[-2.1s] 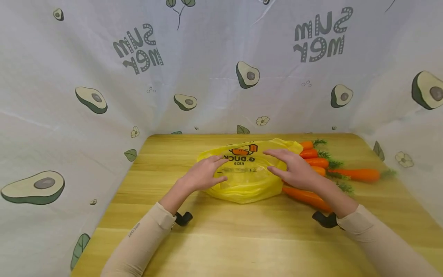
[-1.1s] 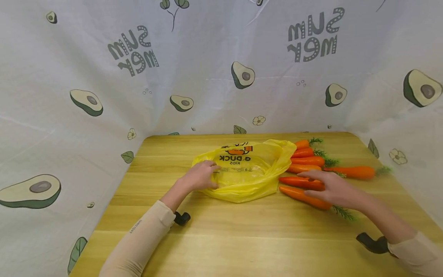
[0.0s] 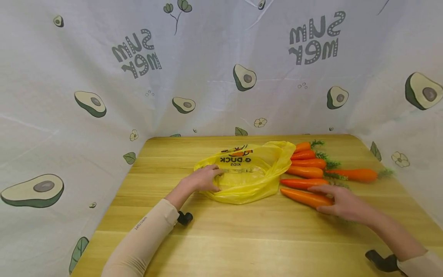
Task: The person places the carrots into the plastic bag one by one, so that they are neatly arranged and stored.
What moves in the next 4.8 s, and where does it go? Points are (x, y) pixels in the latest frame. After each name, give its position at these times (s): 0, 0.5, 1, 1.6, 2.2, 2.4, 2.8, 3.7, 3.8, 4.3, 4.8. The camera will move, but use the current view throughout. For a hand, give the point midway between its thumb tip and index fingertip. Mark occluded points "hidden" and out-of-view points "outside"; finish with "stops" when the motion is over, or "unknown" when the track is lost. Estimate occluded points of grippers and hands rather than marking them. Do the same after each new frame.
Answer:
orange toy carrot: (309, 199) (309, 199) (311, 203) (310, 204) (308, 200) (307, 199) (302, 194) (280, 179) (277, 176) (267, 167) (255, 162)
right hand: (320, 200) (322, 203) (327, 206) (326, 206) (327, 203) (326, 200) (321, 196) (297, 179) (295, 177) (282, 168) (269, 163)

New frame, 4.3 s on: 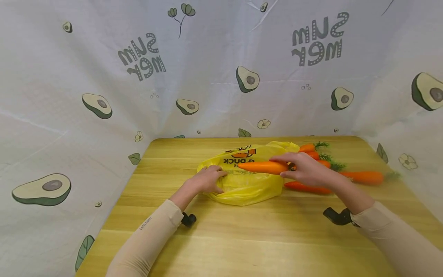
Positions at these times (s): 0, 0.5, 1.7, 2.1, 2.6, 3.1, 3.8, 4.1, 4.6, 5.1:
orange toy carrot: (267, 167) (254, 163) (246, 160) (247, 154) (246, 159) (247, 156) (244, 160) stops
right hand: (284, 169) (272, 164) (262, 159) (263, 148) (263, 157) (262, 154) (261, 158) stops

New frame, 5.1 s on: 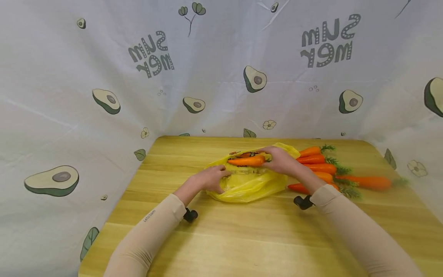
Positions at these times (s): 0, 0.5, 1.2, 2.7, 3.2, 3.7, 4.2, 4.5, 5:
red-orange toy carrot: (301, 188) (301, 188) (301, 188) (313, 186) (313, 187) (312, 189) (312, 186) (310, 183) (303, 177)
right hand: (269, 159) (281, 166) (308, 175) (330, 192) (330, 192) (330, 192) (331, 191) (330, 189) (322, 182)

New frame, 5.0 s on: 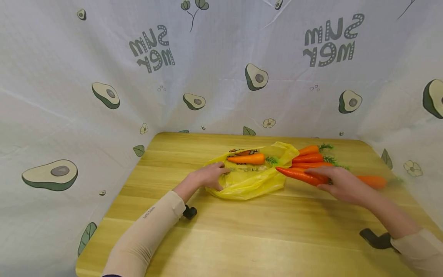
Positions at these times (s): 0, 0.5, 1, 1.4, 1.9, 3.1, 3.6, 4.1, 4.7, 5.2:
red-orange toy carrot: (304, 176) (290, 169) (274, 162) (263, 161) (252, 161) (245, 165) stops
right hand: (321, 181) (305, 171) (291, 164) (280, 163) (271, 163) (260, 165) stops

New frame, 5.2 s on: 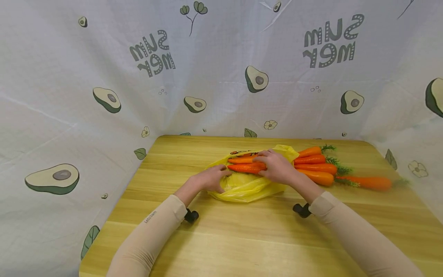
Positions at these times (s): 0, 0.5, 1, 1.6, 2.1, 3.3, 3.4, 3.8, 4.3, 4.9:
right hand: (264, 169) (262, 179) (265, 179) (267, 184) (266, 185) (277, 177) (281, 175) (300, 165) (314, 165) (321, 169)

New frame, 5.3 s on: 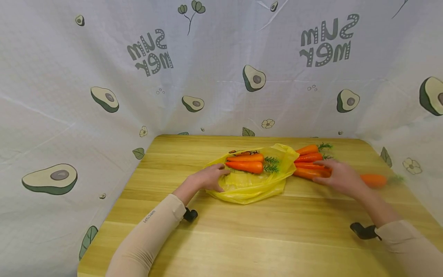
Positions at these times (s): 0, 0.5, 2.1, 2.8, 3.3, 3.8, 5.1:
orange toy carrot: (310, 175) (309, 176) (315, 174) (321, 160) (315, 155) (308, 155) (276, 141)
right hand: (323, 173) (324, 177) (333, 175) (340, 162) (336, 157) (325, 155) (285, 161)

